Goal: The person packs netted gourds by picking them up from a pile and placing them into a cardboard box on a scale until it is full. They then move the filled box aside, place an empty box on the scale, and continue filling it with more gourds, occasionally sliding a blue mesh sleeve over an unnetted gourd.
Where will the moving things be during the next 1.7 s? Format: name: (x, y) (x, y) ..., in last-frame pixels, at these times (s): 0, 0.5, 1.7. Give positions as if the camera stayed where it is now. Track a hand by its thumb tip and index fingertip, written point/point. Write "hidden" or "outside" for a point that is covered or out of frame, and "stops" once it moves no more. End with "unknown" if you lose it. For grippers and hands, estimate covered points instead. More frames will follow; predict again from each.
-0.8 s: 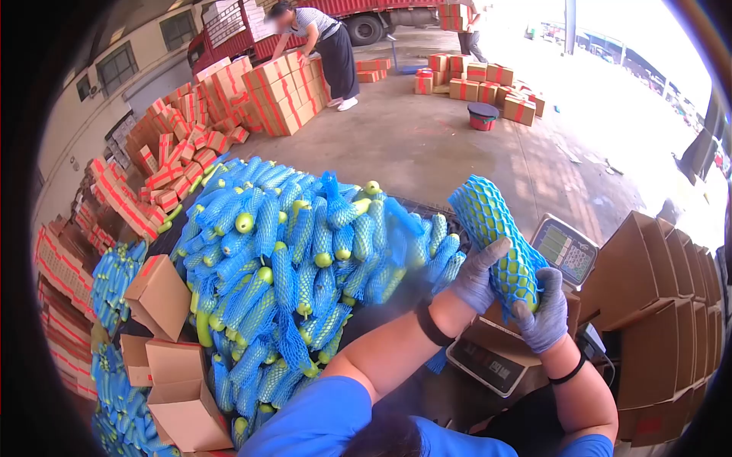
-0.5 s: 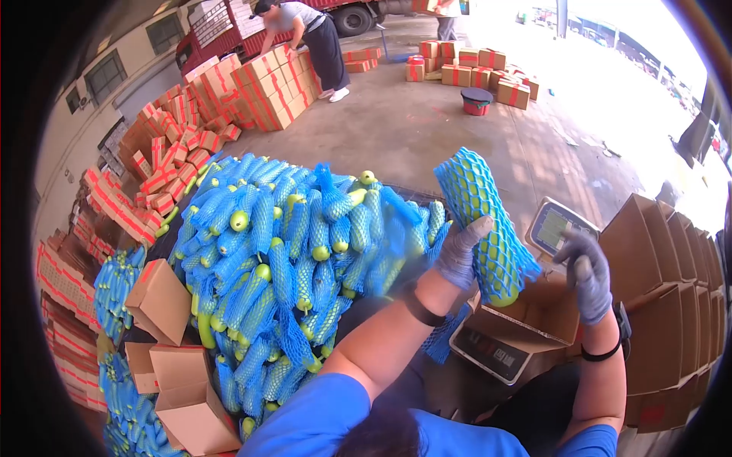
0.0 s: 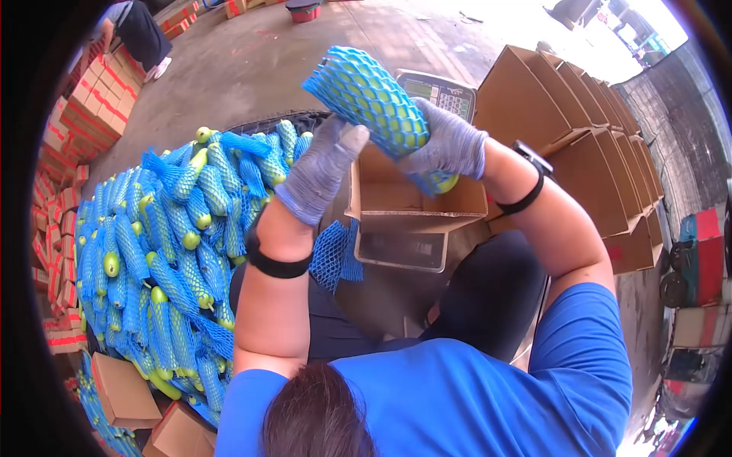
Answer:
green gourd in blue mesh sleeve: (380, 114) (385, 190) (359, 172)
empty blue mesh sleeve: (160, 169) (160, 169) (137, 136)
left hand: (364, 132)/(362, 103) (324, 131)/(321, 111) (177, 196)/(181, 166)
right hand: (398, 166)/(389, 121) (406, 201)/(404, 177) (365, 195)/(343, 122)

